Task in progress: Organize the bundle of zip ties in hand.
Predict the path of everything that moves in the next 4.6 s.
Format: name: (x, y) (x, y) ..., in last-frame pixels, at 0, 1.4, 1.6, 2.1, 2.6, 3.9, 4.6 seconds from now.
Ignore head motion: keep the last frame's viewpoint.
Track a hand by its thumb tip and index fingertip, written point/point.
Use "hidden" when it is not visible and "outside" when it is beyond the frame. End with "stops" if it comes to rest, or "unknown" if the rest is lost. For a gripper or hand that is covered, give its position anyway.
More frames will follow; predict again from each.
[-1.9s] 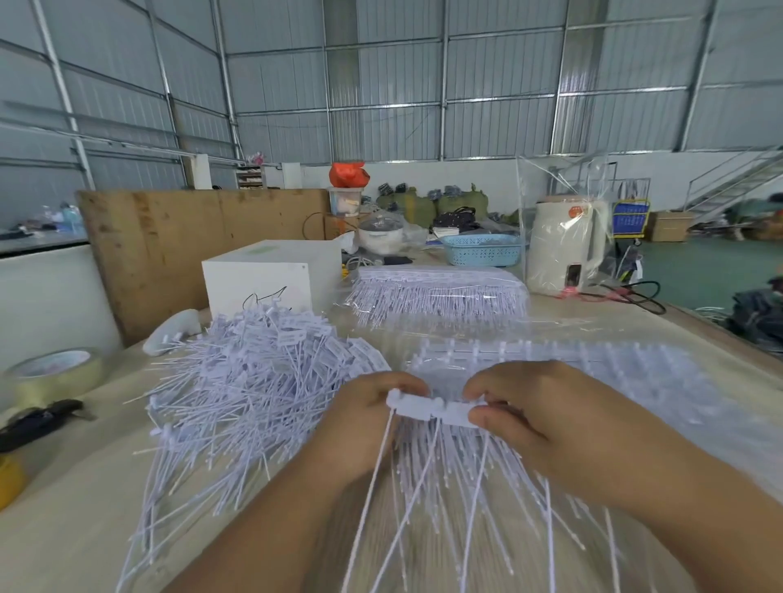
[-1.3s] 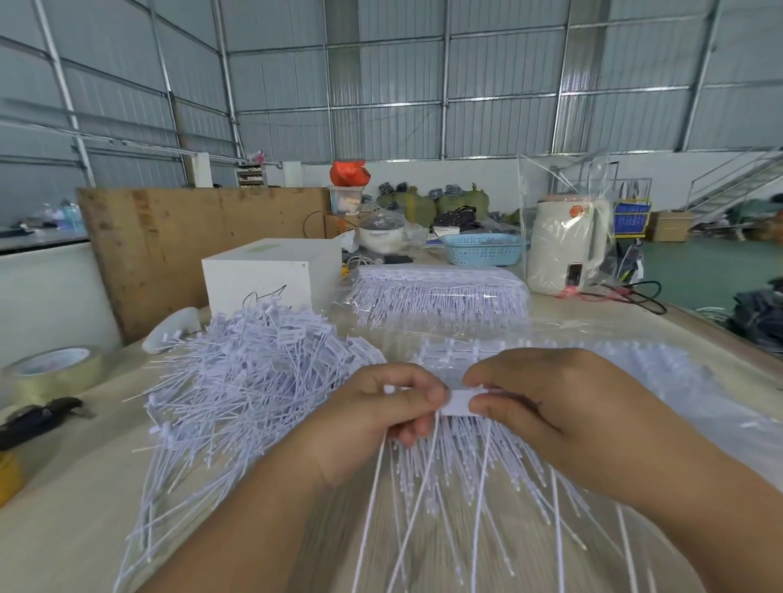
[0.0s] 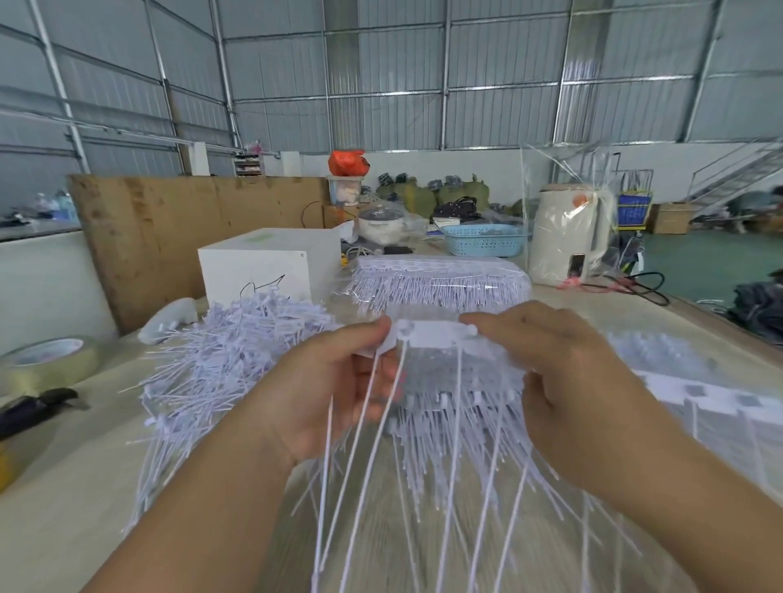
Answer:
bundle of white tag zip ties: (447, 348) (461, 376) (460, 388) (455, 414) (443, 408) (448, 413) (426, 399)
left hand: (397, 334)/(403, 356) (420, 333)/(432, 377) (379, 327)/(389, 345) (436, 399)/(459, 401) (475, 427)/(455, 425) (456, 454)/(493, 439) (445, 366)/(399, 372)
right hand: (550, 389)/(460, 318) (463, 373)/(479, 396) (462, 387)/(475, 410) (458, 415)/(471, 423) (465, 408)/(526, 433) (454, 423)/(439, 398) (478, 332)/(513, 382)

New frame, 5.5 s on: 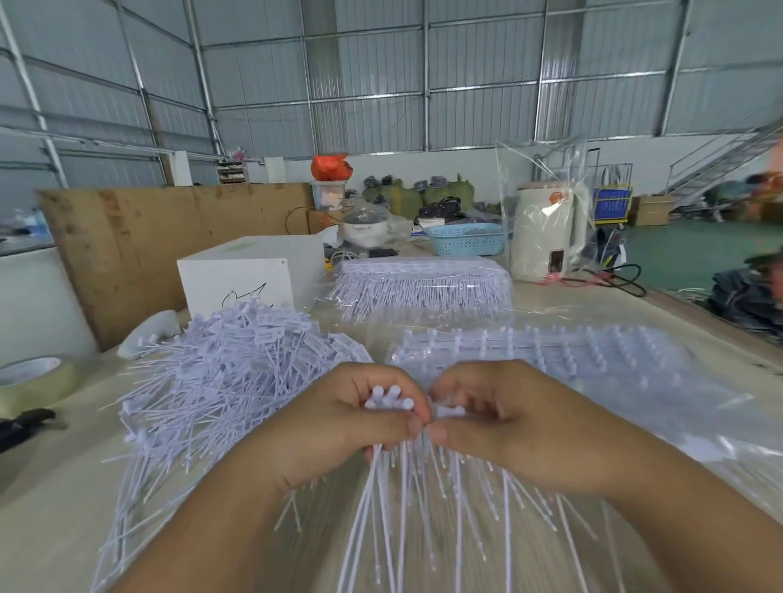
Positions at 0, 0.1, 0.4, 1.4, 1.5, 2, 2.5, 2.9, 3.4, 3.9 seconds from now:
bundle of white tag zip ties: (398, 410) (394, 408) (396, 377) (398, 396) (396, 392) (408, 411) (393, 398) (385, 399) (381, 378) (388, 365)
left hand: (432, 431)/(433, 425) (427, 440)/(425, 429) (437, 392)/(406, 381) (438, 431)/(437, 400) (445, 420)/(433, 387) (452, 438)/(455, 413) (430, 418)/(437, 404) (417, 413)/(394, 401) (425, 391)/(400, 390) (427, 348)/(407, 360)
right hand: (425, 431)/(429, 409) (428, 425)/(479, 444) (421, 368)/(471, 408) (419, 429)/(409, 337) (417, 425)/(411, 330) (445, 379)/(417, 308) (409, 397)/(409, 365) (440, 417)/(467, 425) (442, 374)/(463, 403) (459, 336)/(476, 374)

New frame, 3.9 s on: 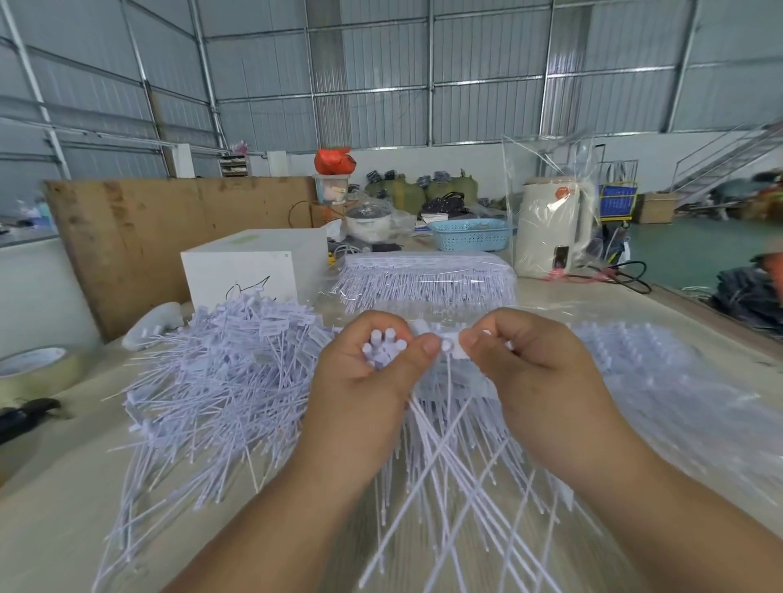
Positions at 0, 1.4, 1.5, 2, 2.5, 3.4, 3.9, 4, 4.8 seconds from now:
bundle of white tag zip ties: (394, 357) (386, 368) (378, 361) (355, 376) (403, 389) (376, 359) (395, 410) (392, 408) (395, 372)
left hand: (434, 340)/(414, 353) (425, 370)/(408, 368) (413, 359)/(396, 358) (366, 344)/(361, 338) (435, 419)/(448, 400) (429, 367)/(403, 363) (419, 438)/(453, 429) (414, 433)/(444, 425) (444, 387)/(432, 377)
right hand: (466, 329)/(483, 368) (436, 377)/(446, 396) (439, 388)/(455, 410) (439, 375)/(443, 393) (433, 411)/(437, 374) (449, 371)/(485, 398) (418, 450)/(447, 425) (414, 445)/(468, 427) (446, 374)/(435, 348)

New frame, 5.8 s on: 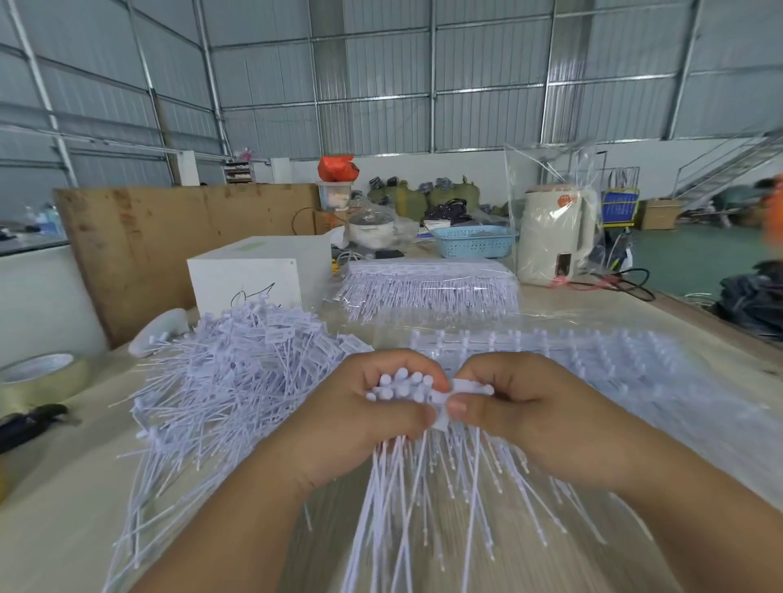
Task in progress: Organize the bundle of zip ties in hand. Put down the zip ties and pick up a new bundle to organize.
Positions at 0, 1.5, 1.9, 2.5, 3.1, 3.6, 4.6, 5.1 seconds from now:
bundle of white tag zip ties: (410, 394) (421, 392) (409, 375) (404, 353) (302, 350) hidden hidden hidden
clear plastic bag of zip tie strips: (585, 373) (585, 373) (585, 373) (585, 373) (585, 373) (559, 386) (567, 377) (584, 383)
left hand: (434, 421)/(457, 399) (468, 412)/(465, 379) (443, 379)/(431, 357) (477, 397)/(473, 405) (331, 376)/(294, 351) (384, 408)/(402, 403) (434, 391)/(448, 404) (427, 398)/(437, 397)
right hand: (442, 400)/(470, 421) (436, 415)/(438, 297) (404, 411)/(430, 303) (406, 446)/(387, 436) (453, 432)/(479, 461) (431, 414)/(468, 441) (473, 403)/(447, 392) (455, 415)/(445, 392)

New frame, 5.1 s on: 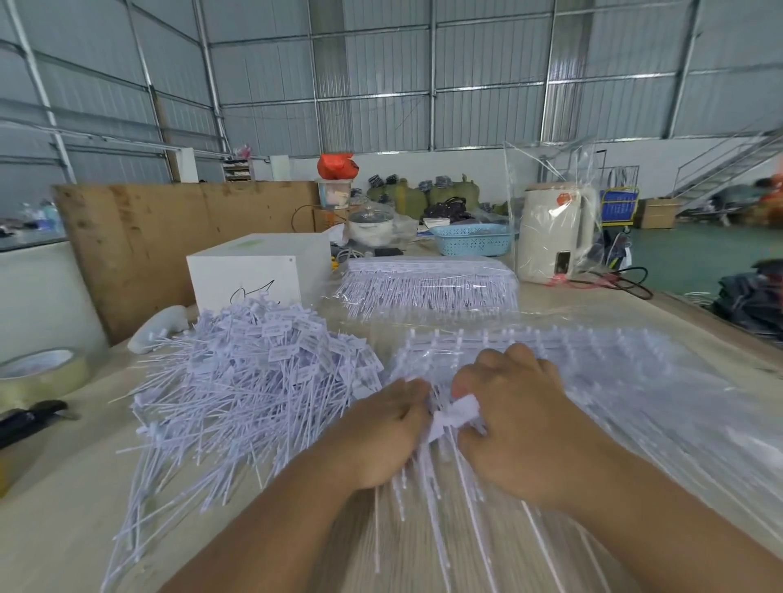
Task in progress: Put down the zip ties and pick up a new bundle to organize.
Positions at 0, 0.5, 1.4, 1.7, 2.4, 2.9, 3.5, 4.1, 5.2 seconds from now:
strip of white tag zip ties: (455, 418) (453, 380) (458, 390) (453, 380) (452, 425) (438, 386) (440, 390) (462, 403) (412, 360)
left hand: (426, 394)/(436, 393) (427, 383)/(417, 403) (438, 364)/(426, 398) (412, 359)/(402, 405) (438, 390)/(447, 407) (420, 353)/(434, 353) (393, 346)/(404, 381) (443, 374)/(412, 402) (321, 330)/(312, 354)
right hand: (453, 411)/(443, 388) (443, 385)/(456, 386) (448, 399)/(454, 391) (451, 390)/(513, 404) (445, 426)/(493, 440) (466, 390)/(514, 425) (443, 404)/(490, 406) (431, 425)/(498, 423) (445, 366)/(449, 358)

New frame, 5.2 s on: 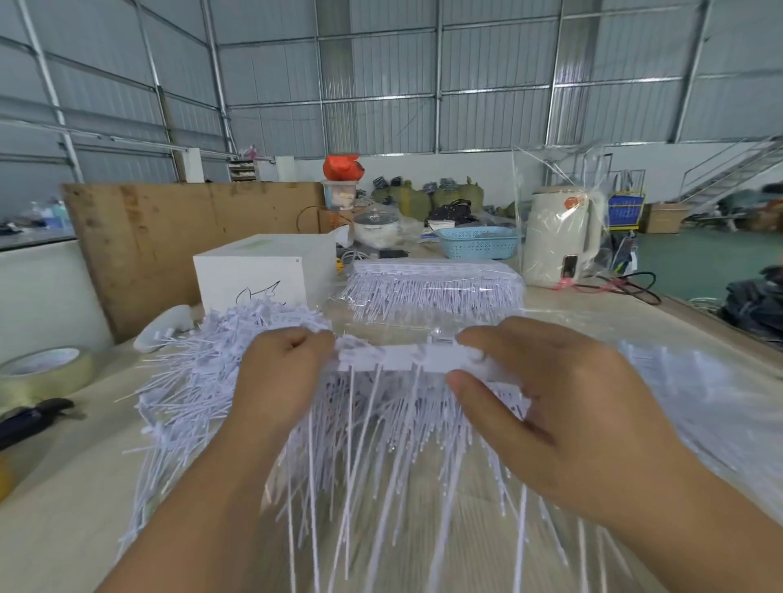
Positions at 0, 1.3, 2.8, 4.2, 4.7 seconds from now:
strip of white tag zip ties: (422, 364) (448, 340) (446, 395) (449, 401) (456, 410)
left hand: (328, 333)/(320, 357) (355, 351)/(324, 387) (392, 362)/(401, 380) (429, 358)/(452, 367) (452, 442)/(457, 427)
right hand: (458, 372)/(461, 364) (526, 381)/(465, 309) (456, 399)/(476, 418) (431, 400)/(453, 427) (435, 435)/(466, 401)

